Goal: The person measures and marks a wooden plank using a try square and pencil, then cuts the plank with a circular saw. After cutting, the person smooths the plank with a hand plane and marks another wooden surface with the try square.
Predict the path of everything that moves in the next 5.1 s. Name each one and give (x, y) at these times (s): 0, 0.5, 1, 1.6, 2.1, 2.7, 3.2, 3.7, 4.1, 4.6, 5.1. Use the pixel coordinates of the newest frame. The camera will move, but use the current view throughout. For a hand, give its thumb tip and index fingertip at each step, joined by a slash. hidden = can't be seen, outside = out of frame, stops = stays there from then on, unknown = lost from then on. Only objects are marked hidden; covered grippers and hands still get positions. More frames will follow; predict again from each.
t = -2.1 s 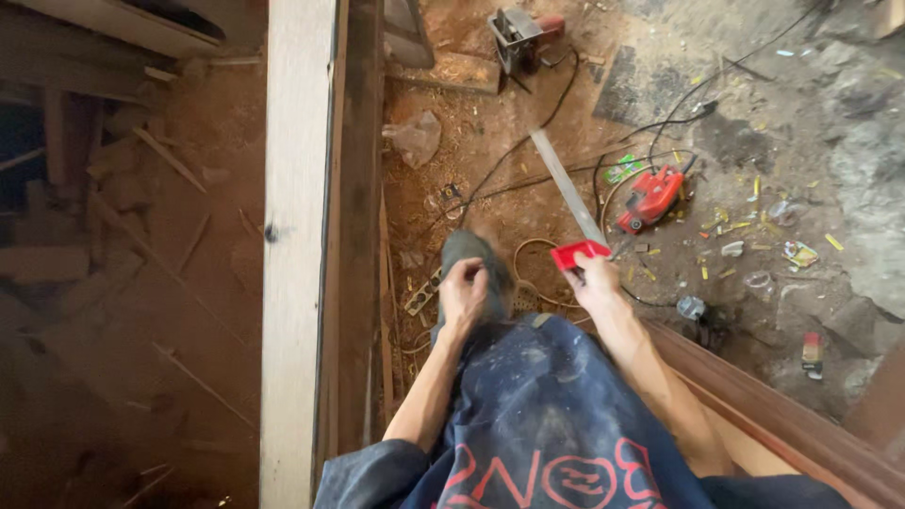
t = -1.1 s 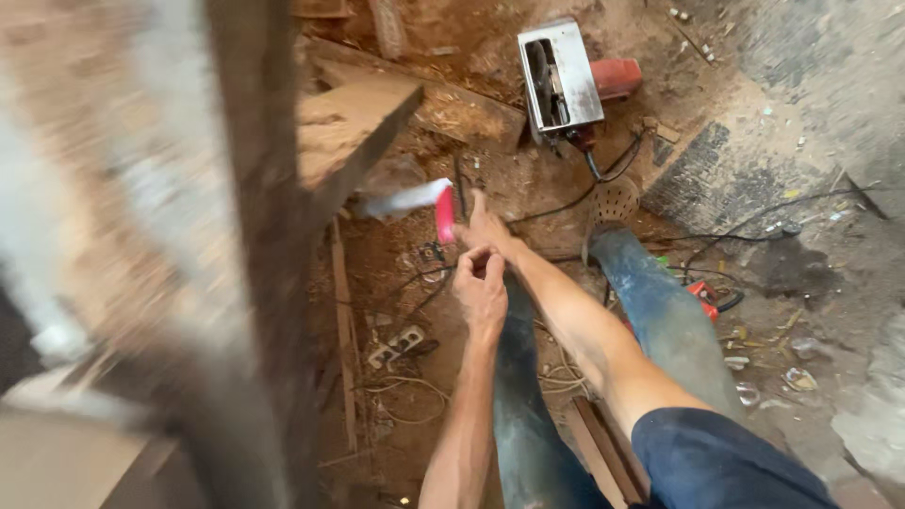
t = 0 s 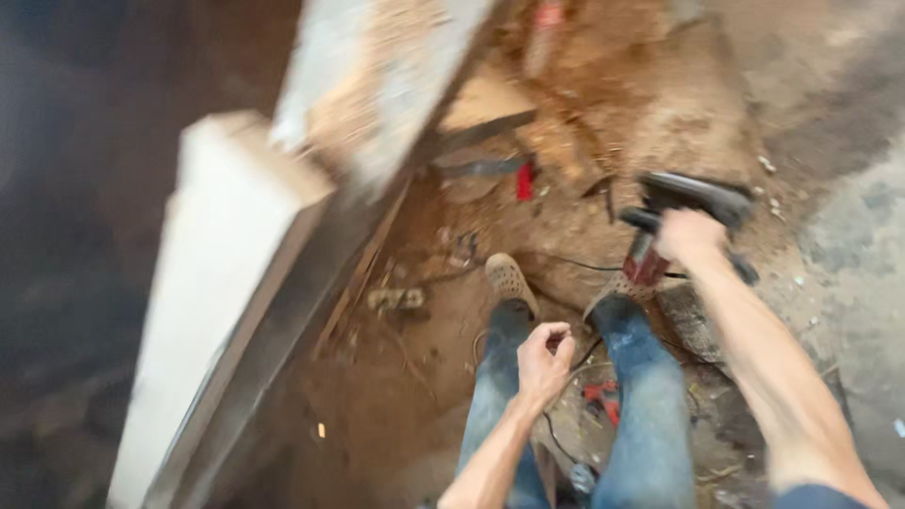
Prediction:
red and grey circular saw: (679, 226) (699, 419) (320, 504) (281, 421) (282, 402) (270, 393) (245, 375) (198, 367) (137, 368) (122, 344) (97, 325)
left hand: (565, 336)/(562, 326) (338, 359)/(327, 351) (194, 275)/(156, 243) (243, 303)/(160, 244) (238, 300)/(164, 247) (236, 299)/(166, 247) (232, 283)/(177, 241) (219, 282)/(181, 247) (203, 268)/(188, 252) (156, 232)/(199, 224) (139, 233)/(207, 229)
right hand: (667, 245)/(672, 237) (684, 431)/(692, 403) outside outside/(224, 493) outside/(218, 466) outside/(213, 461) outside/(188, 451) (163, 508)/(166, 444) (135, 488)/(135, 447) (120, 444)/(130, 393) (99, 423)/(105, 359)

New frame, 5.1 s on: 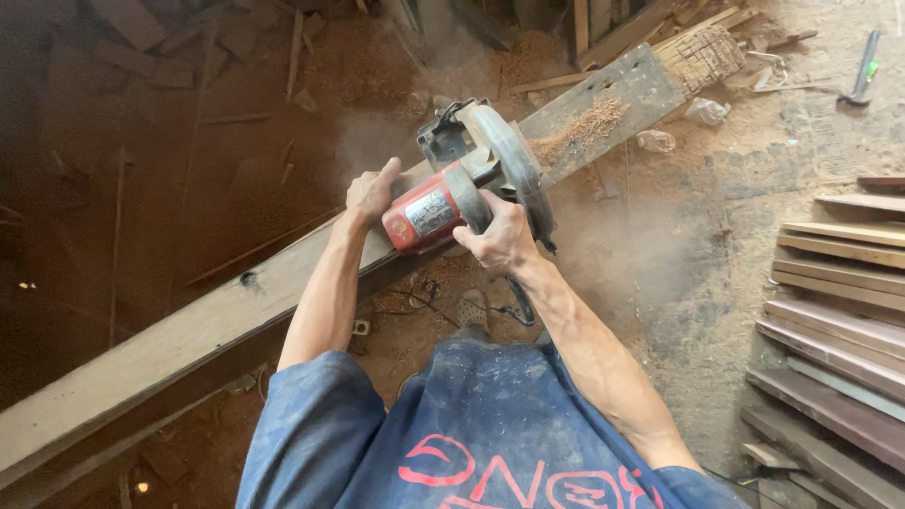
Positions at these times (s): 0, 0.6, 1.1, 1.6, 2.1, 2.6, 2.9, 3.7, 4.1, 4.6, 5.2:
red and grey circular saw: (471, 184) (468, 174) (485, 183) (623, 123) (606, 51) (586, 80) (584, 95) (584, 82) stops
wooden plank with dark knot: (254, 301) (254, 301) (254, 301) (254, 301) (254, 301) (254, 301) (254, 301) (315, 271) (293, 302) (293, 386) (304, 407)
small wooden block: hidden hidden hidden hidden (527, 137) (581, 170) (566, 169) hidden hidden (497, 164) (497, 164)
left hand: (393, 161)/(400, 180) (382, 156)/(402, 177) (368, 163)/(386, 169) (420, 160)/(413, 160) (572, 145)/(519, 135) (605, 172)/(549, 176) (590, 168)/(537, 177) (472, 223)/(465, 241) (460, 240)/(461, 255) (494, 397)/(488, 429) (487, 493)/outside
right hand: (457, 228)/(464, 201) (455, 216)/(460, 191) (473, 230)/(477, 202) (636, 168)/(626, 127) (649, 68)/(614, 48) (653, 79)/(609, 67) (644, 88)/(608, 77) (520, 198)/(475, 144) (513, 256)/(459, 211) (563, 400)/(515, 380) (412, 399)/(416, 399)

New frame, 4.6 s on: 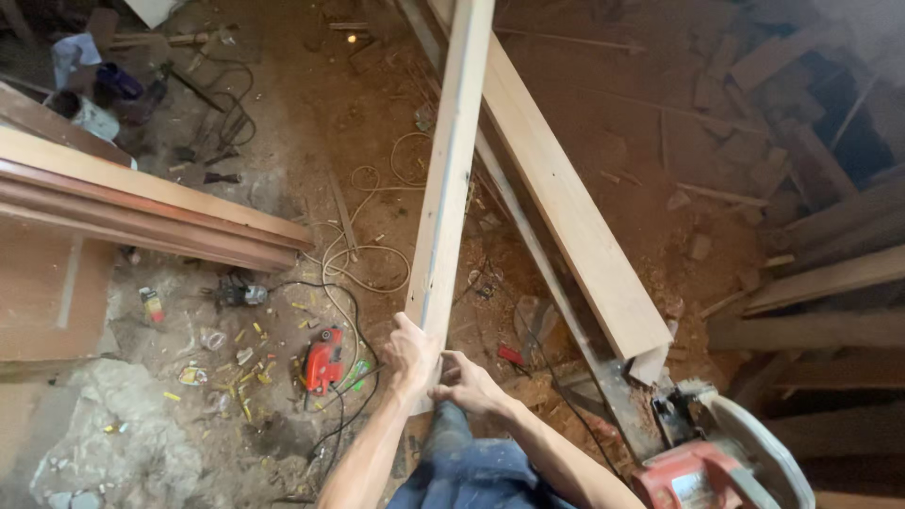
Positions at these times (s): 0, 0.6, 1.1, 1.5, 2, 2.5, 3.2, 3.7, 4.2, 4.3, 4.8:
wooden plank with dark knot: (452, 163) (412, 157) (396, 132) (384, 71) (369, 99) (237, 50) outside outside outside outside outside
left hand: (434, 331)/(405, 322) (347, 313)/(324, 288) (302, 286)/(283, 258) (288, 222)/(267, 199) (376, 120)/(373, 99) (269, 139)/(253, 115) (151, 138)/(128, 135) (49, 124)/(0, 132) (175, 183)/(155, 194) (185, 188)/(168, 196) (270, 149)/(267, 139)
right hand: (434, 392)/(448, 352) (433, 259)/(431, 263) (450, 115)/(431, 133) (467, 46)/(437, 50) (433, 73)/(401, 83) outside (88, 49)/(81, 58) outside outside outside (313, 129)/(332, 135)

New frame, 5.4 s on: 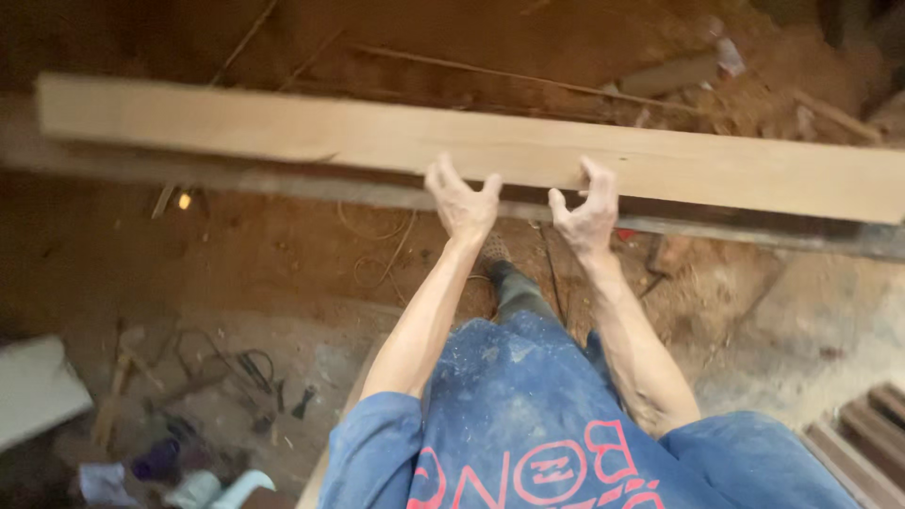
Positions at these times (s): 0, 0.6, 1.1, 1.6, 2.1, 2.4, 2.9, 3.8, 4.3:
smooth pale wooden plank: (474, 144) (475, 182) (418, 237) (435, 278) (389, 240) (373, 236) (366, 181) (483, 164) (477, 166)
left hand: (498, 177)/(445, 151) (494, 197)/(440, 172) (497, 288)/(481, 275) (478, 315)/(439, 310) (405, 340)/(376, 323) (358, 326)/(325, 309) (365, 234)/(328, 191) (456, 174)/(435, 140) (464, 182)/(443, 137)
right hand: (553, 193)/(583, 160) (573, 240)/(598, 166) (500, 294)/(521, 247) (498, 378)/(507, 324) (428, 433)/(424, 378) (479, 381)/(485, 343) (493, 235)/(507, 202) (537, 135)/(573, 99) (543, 133)/(573, 113)

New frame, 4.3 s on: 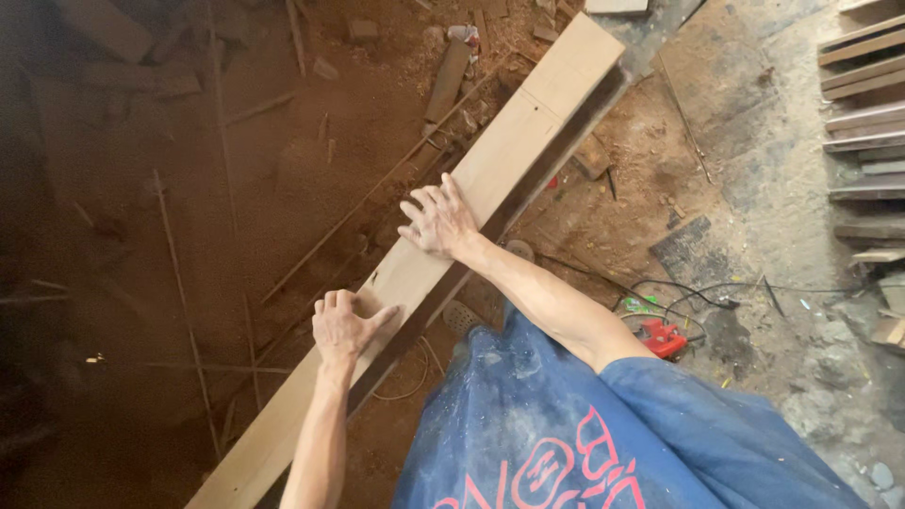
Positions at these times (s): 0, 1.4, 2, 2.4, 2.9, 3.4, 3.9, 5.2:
red and grey circular saw: outside outside outside outside outside (720, 65) (672, 114) (657, 88)
smooth pale wooden plank: (396, 290) (440, 238) (463, 217) stops
left hand: (398, 312)/(355, 304) (555, 162)/(532, 86) (602, 121)/(566, 61) (596, 120)/(564, 59) (580, 102)/(543, 67) (553, 145)/(497, 111) (534, 155)/(482, 126) (530, 153)/(486, 129)
right hand: (402, 230)/(403, 200) (666, 106)/(679, 93) outside outside (855, 37)/(844, 17) (676, 148)/(671, 130) (678, 159)/(660, 129) (661, 139)/(645, 124)

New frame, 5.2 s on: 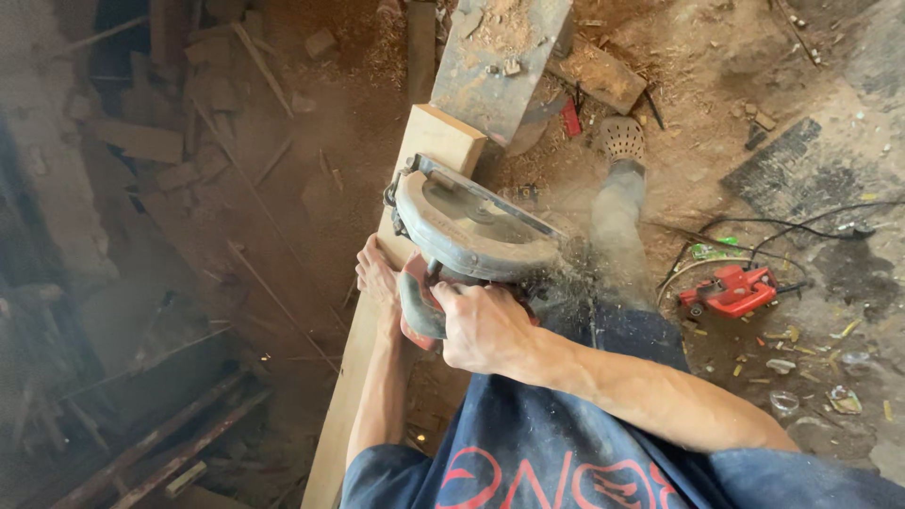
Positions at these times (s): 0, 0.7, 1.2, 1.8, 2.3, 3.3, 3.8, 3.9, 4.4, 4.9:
red and grey circular saw: (460, 243) (440, 234) (416, 224) (415, 221) (468, 270) (419, 211) (473, 249) (478, 249) (451, 226) (393, 197)
left hand: (422, 252)/(375, 238) (393, 245)/(380, 235) (358, 242)/(383, 231) (360, 241)/(383, 229) (396, 250)/(379, 236) (338, 249)/(370, 233) (394, 252)/(377, 240) (389, 251)/(375, 239) (354, 251)/(374, 239) (334, 261)/(371, 230)
right hand: (452, 327)/(444, 300) (427, 307)/(417, 277) (400, 296)/(395, 262) (397, 291)/(394, 257) (464, 341)/(464, 315) (388, 301)/(395, 264) (459, 335)/(457, 300) (464, 338)/(460, 301) (431, 310)/(424, 275) (375, 270)/(373, 243)

